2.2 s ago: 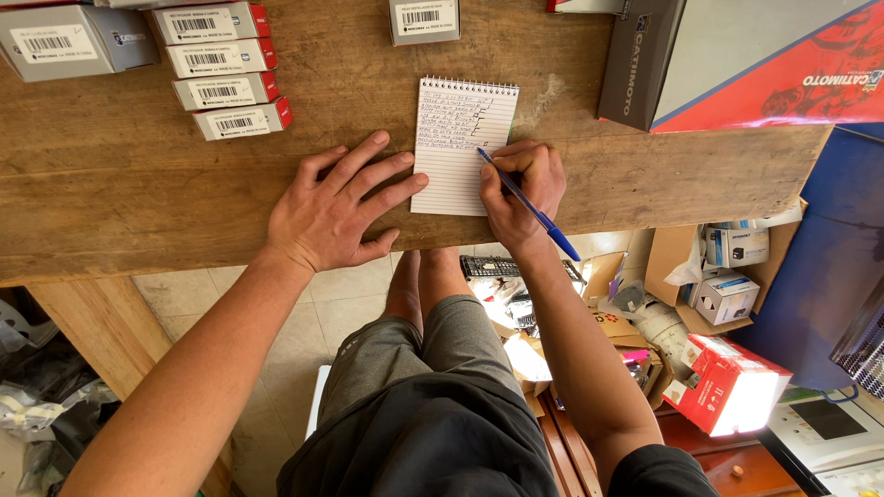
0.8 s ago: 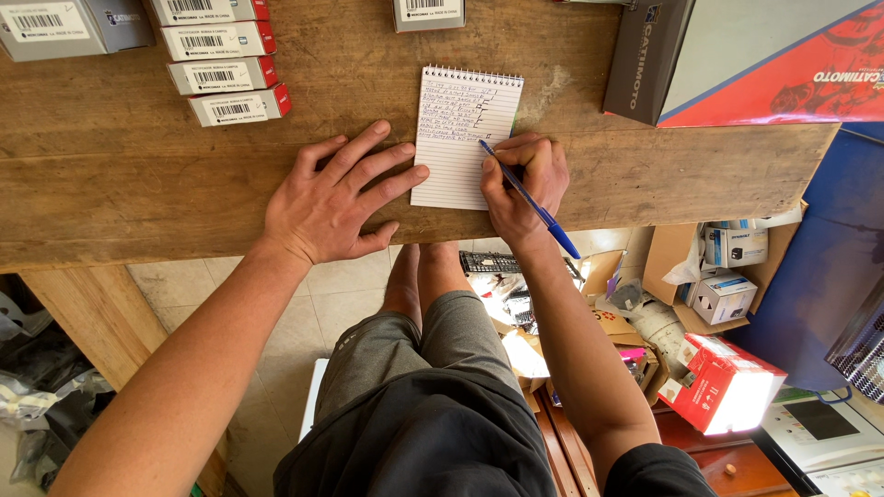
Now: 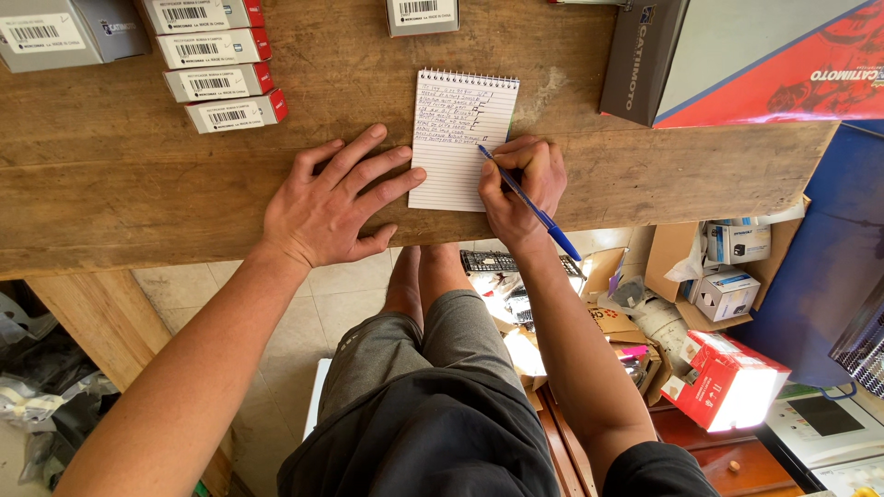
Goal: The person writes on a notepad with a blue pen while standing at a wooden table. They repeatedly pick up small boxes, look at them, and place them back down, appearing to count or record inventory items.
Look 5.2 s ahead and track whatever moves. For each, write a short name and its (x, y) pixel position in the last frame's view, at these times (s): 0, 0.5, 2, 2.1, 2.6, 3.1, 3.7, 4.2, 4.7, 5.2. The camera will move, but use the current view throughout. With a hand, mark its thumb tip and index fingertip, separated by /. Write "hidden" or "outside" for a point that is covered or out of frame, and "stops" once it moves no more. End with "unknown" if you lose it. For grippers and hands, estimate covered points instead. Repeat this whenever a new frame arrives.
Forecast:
blue ballpoint pen: (529, 202) (527, 200) (531, 199) (553, 196) (552, 162) (581, 57) outside stops
small grey and red barcode box: (423, 15) (423, 15) (423, 15) (423, 15) (423, 15) (423, 15) (423, 15) (413, 31) outside outside
left hand: (395, 224)/(424, 172) (394, 224)/(424, 172) (395, 224)/(425, 171) (395, 223)/(426, 168) (391, 226)/(409, 158) stops
right hand: (486, 160)/(501, 165) (485, 159)/(499, 165) (487, 155)/(503, 160) (508, 150)/(518, 153) (556, 118)/(571, 98) (561, 147)/(586, 134) (483, 118)/(518, 63) (414, 80)/(427, 7) (345, 29)/outside outside

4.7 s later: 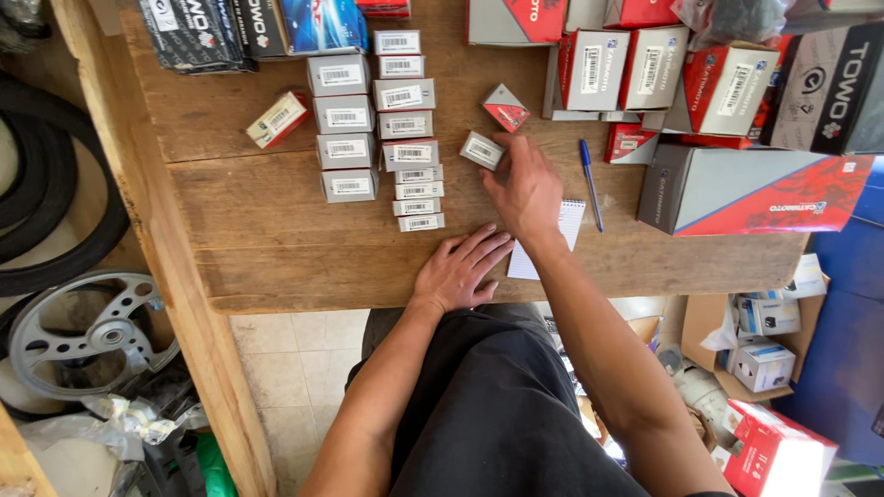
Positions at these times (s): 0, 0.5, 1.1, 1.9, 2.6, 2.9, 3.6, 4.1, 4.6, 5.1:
small grey and red barcode box: (482, 150) (480, 149) (480, 149) (480, 149) (480, 149) (477, 146) (466, 91) stops
small grey and red barcode box: (506, 108) (506, 108) (500, 117) (516, 145) (509, 145) (501, 143) (507, 136) (511, 132) (503, 138) (507, 138)
right hand: (484, 175)/(497, 139) (502, 139)/(529, 99) (498, 131)/(519, 123) (512, 169)/(534, 163) (489, 183)/(519, 154) (474, 179)/(496, 126) (490, 113)/(493, 66) (510, 170)/(522, 116) (520, 165)/(499, 113) (503, 163)/(525, 134)

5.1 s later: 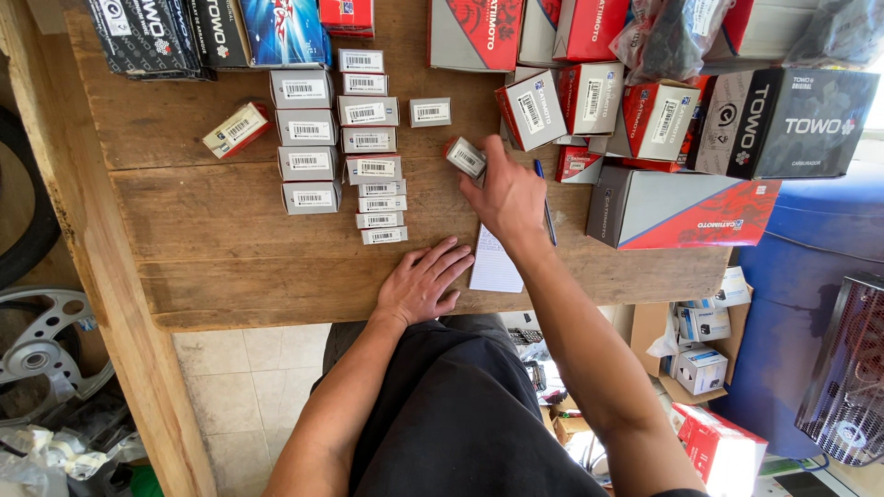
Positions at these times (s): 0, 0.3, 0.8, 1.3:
small grey and red barcode box: (466, 157) (459, 120) (447, 117) (429, 114)
right hand: (462, 180)/(483, 154) (448, 142)/(477, 121) (451, 143)/(459, 108) (435, 137)/(442, 100)

